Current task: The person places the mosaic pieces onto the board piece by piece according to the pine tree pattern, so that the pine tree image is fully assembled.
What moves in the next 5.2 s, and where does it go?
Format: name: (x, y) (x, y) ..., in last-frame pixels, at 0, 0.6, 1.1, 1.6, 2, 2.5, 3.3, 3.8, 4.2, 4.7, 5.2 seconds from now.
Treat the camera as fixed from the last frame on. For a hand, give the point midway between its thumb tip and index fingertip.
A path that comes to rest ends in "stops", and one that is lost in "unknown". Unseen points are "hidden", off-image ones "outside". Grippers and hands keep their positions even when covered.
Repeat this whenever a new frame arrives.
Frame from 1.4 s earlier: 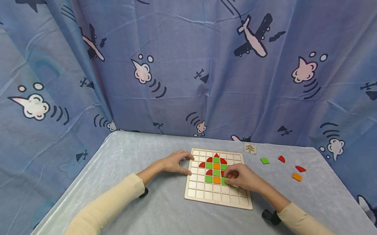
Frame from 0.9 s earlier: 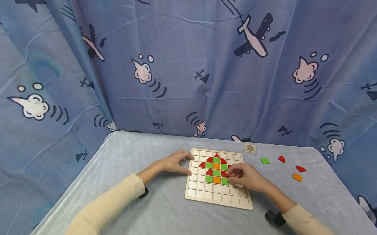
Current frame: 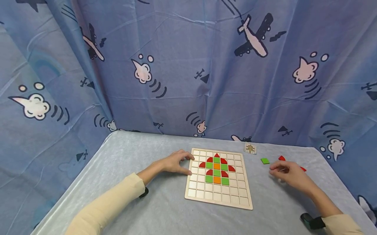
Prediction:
red quarter-circle mosaic piece: (303, 169) (303, 169) (303, 169) (301, 168) (300, 164) (286, 166) (256, 169) (237, 172) (224, 174) (212, 176) (205, 177)
right hand: (274, 171) (296, 168) (301, 167) (302, 170) (300, 166) (287, 167) (260, 169) (242, 171) (229, 172) (218, 174) (211, 175)

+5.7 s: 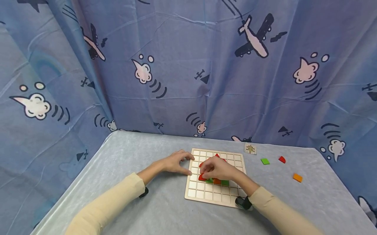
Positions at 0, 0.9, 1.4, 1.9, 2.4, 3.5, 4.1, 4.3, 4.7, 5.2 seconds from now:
right hand: (208, 176) (208, 177) (209, 177) (219, 173) (243, 169) (287, 161) (285, 158) (285, 159) (285, 159) (282, 159)

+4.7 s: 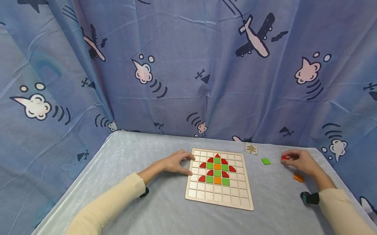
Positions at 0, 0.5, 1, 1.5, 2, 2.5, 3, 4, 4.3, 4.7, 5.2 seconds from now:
red quarter-circle mosaic piece: (285, 157) (281, 159) (269, 162) (261, 166) (250, 175) (238, 182) (235, 183) stops
right hand: (286, 159) (283, 159) (271, 162) (264, 166) (253, 172) (242, 179) (239, 181) (239, 181) (245, 177) (261, 167) (273, 164)

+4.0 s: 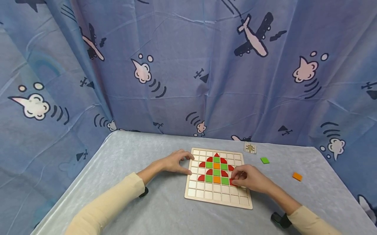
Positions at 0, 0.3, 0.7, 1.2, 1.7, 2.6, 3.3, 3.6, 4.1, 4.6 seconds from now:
green square mosaic piece: (265, 160) (265, 160) (265, 160) (265, 160) (265, 160) (265, 161) (262, 164) (256, 168) (239, 176) (228, 186)
right hand: (238, 180) (244, 176) (259, 166) (271, 163) (271, 162) (268, 162) (267, 165) (262, 167) (245, 175) (234, 184)

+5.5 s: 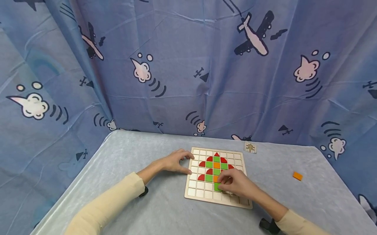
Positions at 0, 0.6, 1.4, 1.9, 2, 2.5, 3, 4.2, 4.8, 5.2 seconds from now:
orange square mosaic piece: (297, 176) (297, 176) (297, 176) (297, 176) (297, 176) (297, 176) (297, 176) (297, 175) (274, 174) (249, 182)
right hand: (224, 186) (224, 186) (244, 180) (272, 176) (278, 175) (300, 173) (303, 172) (302, 175) (277, 172) (255, 180)

